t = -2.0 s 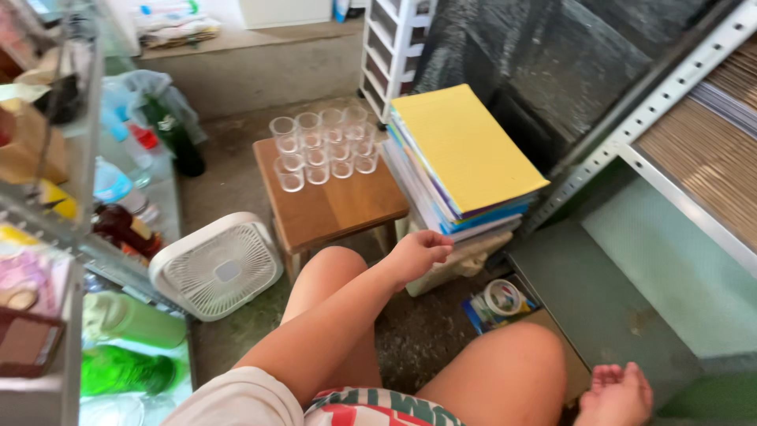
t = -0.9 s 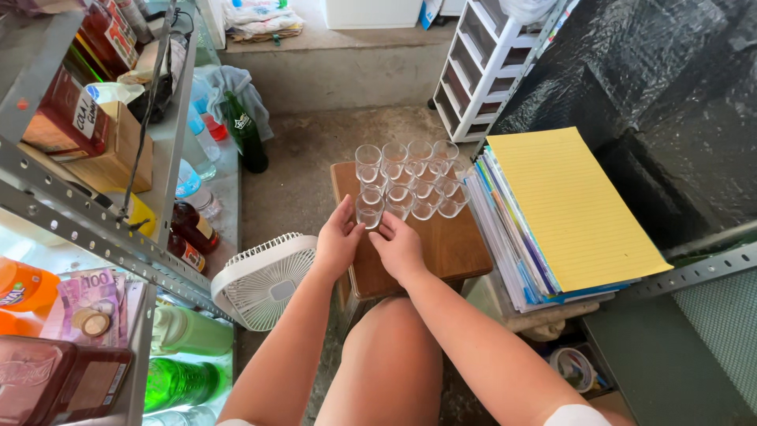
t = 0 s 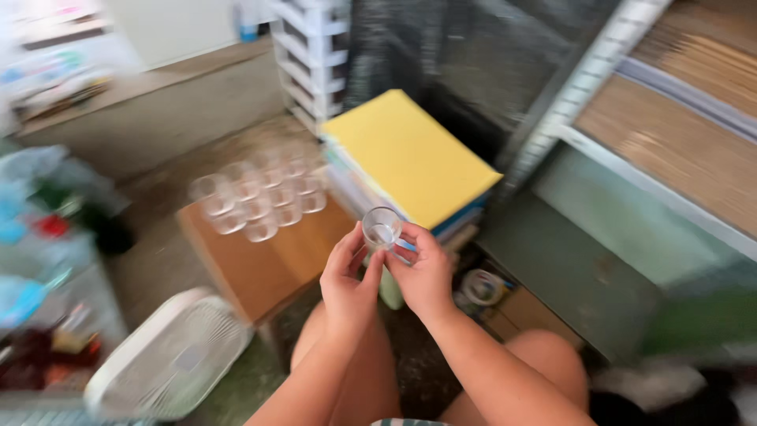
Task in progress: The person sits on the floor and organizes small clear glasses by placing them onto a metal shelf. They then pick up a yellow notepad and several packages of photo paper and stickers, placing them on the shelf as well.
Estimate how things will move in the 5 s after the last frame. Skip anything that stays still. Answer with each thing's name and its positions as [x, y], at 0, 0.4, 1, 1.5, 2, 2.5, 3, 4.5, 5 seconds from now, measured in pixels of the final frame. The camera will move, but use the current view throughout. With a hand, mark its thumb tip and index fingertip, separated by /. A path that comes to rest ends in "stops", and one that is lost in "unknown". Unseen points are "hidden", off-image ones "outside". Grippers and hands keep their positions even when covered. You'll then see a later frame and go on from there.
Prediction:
small clear shot glass: [381, 228] [666, 253] outside outside outside outside outside hidden hidden
left hand: [382, 252]/[361, 225] [639, 280]/[636, 238] outside outside outside outside outside [362, 249]/[364, 232] [243, 254]/[229, 246]
right hand: [382, 253]/[396, 225] [615, 267]/[667, 251] outside outside outside outside outside [349, 238]/[346, 225] [261, 254]/[271, 228]

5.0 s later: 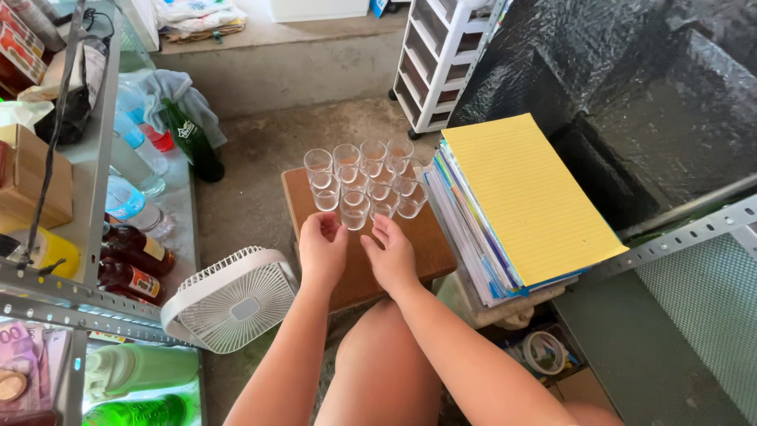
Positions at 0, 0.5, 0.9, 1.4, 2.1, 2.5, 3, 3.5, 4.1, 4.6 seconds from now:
small clear shot glass: [352, 209] [355, 215] [370, 240] [540, 276] outside outside outside outside outside outside
left hand: [344, 229]/[334, 217] [355, 230]/[341, 214] [372, 257]/[355, 239] [536, 305]/[517, 273] outside outside outside outside outside [566, 348]/[542, 314]
right hand: [362, 237]/[378, 215] [357, 242]/[373, 219] [368, 259]/[383, 233] [522, 299]/[554, 273] outside outside outside outside outside [494, 319]/[519, 284]

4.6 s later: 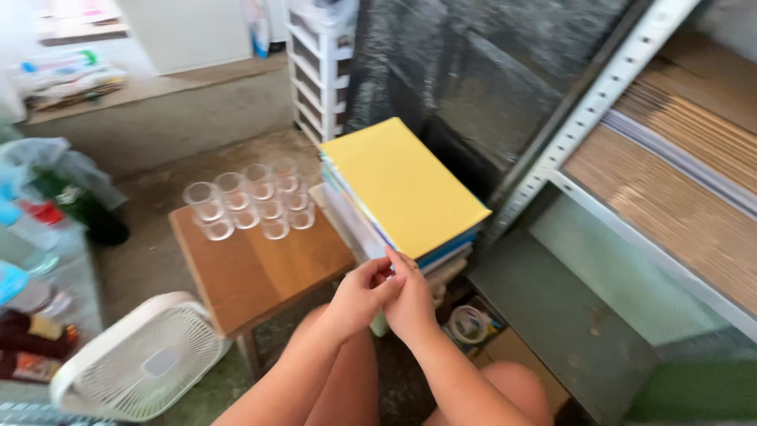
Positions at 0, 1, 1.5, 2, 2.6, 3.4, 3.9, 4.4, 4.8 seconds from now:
small clear shot glass: [272, 220] [266, 217] [274, 235] [336, 229] [608, 274] outside outside outside outside
left hand: [411, 279]/[400, 263] [257, 243]/[251, 216] [262, 266]/[261, 236] [322, 271]/[322, 232] [565, 303]/[582, 263] outside outside outside outside
right hand: [373, 281]/[389, 247] [266, 242]/[284, 218] [270, 250]/[289, 225] [327, 247]/[353, 222] [574, 283]/[621, 274] outside outside outside outside

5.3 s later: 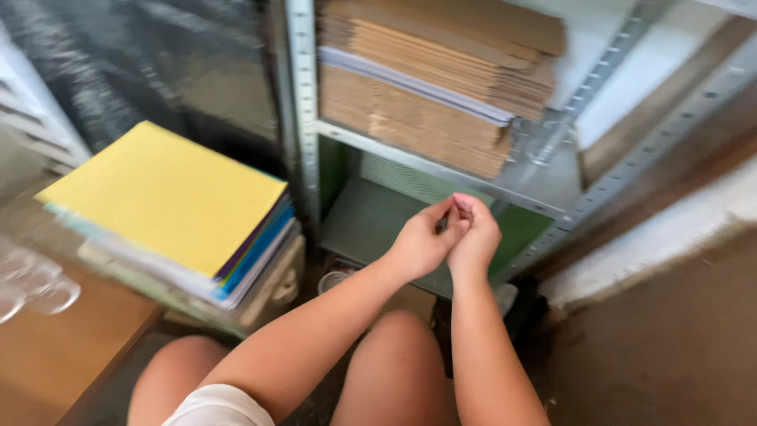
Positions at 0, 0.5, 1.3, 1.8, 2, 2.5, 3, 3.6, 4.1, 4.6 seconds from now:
small clear shot glass: [52, 292] [52, 292] [52, 292] [53, 288] [59, 300] [149, 254] [407, 197] [556, 165] [552, 153] [555, 146]
left hand: [466, 225]/[452, 203] [208, 300]/[196, 278] [27, 325]/[2, 319] [25, 314]/outside [23, 327]/outside [128, 288]/[94, 260] [401, 221]/[389, 183] [548, 184]/[535, 164] [557, 170]/[539, 158] [560, 159]/[542, 150]
right hand: [453, 211]/[456, 196] [196, 291]/[201, 270] [69, 303]/[82, 272] [55, 309]/[61, 271] [65, 317]/[66, 279] [155, 280]/[165, 239] [397, 214]/[425, 193] [564, 165]/[547, 169] [551, 170]/[567, 160] [555, 162]/[566, 156]

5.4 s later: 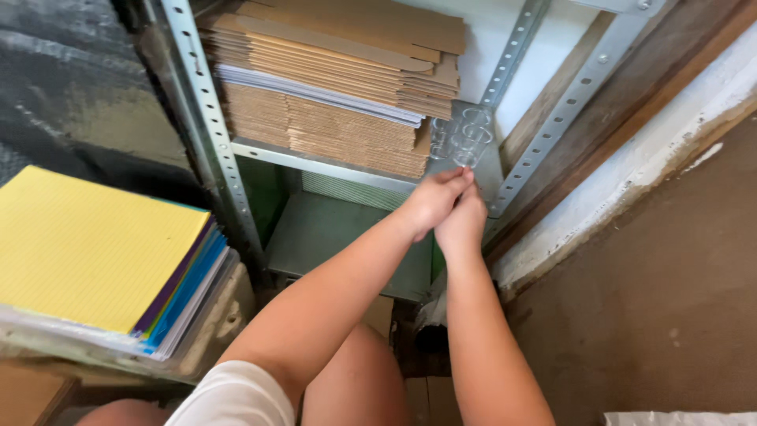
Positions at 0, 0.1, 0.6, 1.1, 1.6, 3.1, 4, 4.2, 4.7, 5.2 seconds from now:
small clear shot glass: outside outside outside outside outside [132, 281] [459, 158] [459, 155] [456, 152] [456, 147]
left hand: [473, 175]/[463, 173] [456, 189]/[447, 185] [206, 310]/[196, 281] outside outside [119, 316]/[74, 299] [453, 176]/[448, 156] [450, 174]/[446, 154] [449, 180]/[448, 155] [455, 162]/[451, 151]
right hand: [451, 188]/[465, 169] [426, 209]/[440, 185] [196, 321]/[201, 271] outside outside [135, 312]/[148, 272] [452, 172]/[475, 159] [447, 169]/[469, 156] [447, 166]/[469, 154] [449, 156]/[466, 149]

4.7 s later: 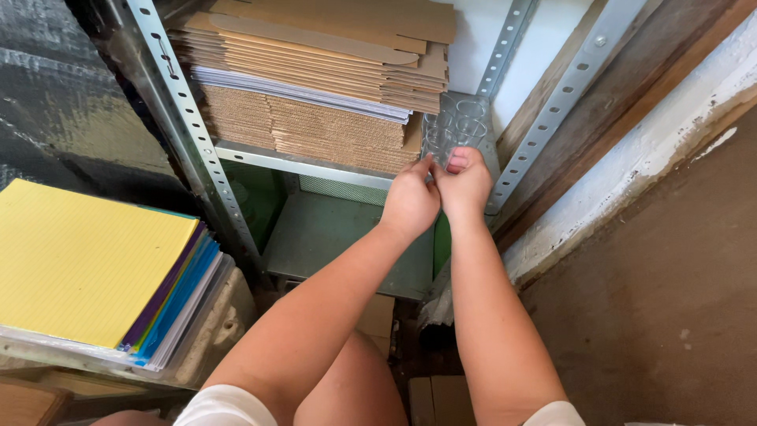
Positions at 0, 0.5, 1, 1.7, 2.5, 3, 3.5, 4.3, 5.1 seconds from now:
small clear shot glass: outside outside outside outside outside outside outside [138, 276] [462, 166]
left hand: [431, 182]/[430, 156] [436, 163]/[434, 151] [439, 182]/[430, 162] [207, 314]/[213, 305] outside outside outside [102, 350]/[67, 310] [455, 186]/[443, 167]
right hand: [431, 167]/[453, 153] [432, 156]/[451, 147] [440, 160]/[456, 151] [169, 286]/[169, 281] outside outside outside [121, 309]/[151, 268] [450, 180]/[478, 165]

